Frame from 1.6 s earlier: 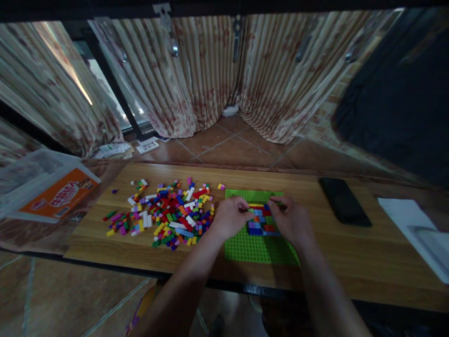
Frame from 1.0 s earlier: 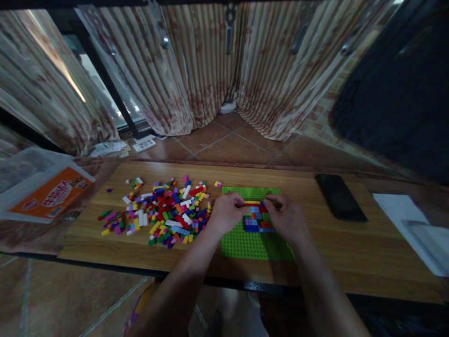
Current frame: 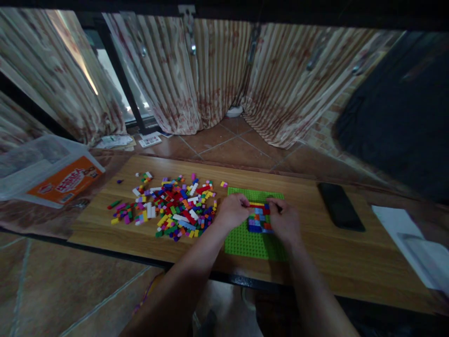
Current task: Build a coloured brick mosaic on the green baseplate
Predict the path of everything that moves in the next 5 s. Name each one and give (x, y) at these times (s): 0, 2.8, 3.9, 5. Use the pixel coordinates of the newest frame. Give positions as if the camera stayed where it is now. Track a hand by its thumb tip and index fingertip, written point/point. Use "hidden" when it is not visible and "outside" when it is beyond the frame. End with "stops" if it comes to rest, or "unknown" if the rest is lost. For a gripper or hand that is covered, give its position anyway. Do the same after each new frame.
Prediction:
left hand: (251, 211)/(250, 209) (213, 256)/(216, 253) (251, 215)/(255, 201) (253, 220)/(258, 216)
right hand: (270, 203)/(264, 201) (237, 300)/(237, 300) (272, 218)/(271, 210) (275, 220)/(270, 212)

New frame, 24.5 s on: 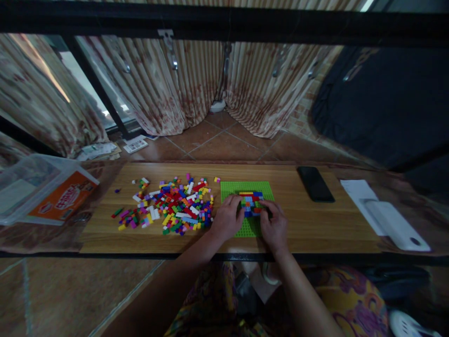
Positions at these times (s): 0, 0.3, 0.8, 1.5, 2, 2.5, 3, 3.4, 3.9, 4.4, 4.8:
left hand: (243, 209)/(245, 202) (243, 210)/(246, 202) (243, 210)/(245, 202) (243, 210)/(245, 202) (243, 209)/(245, 202) (243, 209)/(245, 202) (243, 209)/(245, 202) (242, 210)/(245, 202) (243, 208)/(246, 200) (203, 214)/(207, 208) (202, 211)/(208, 210)

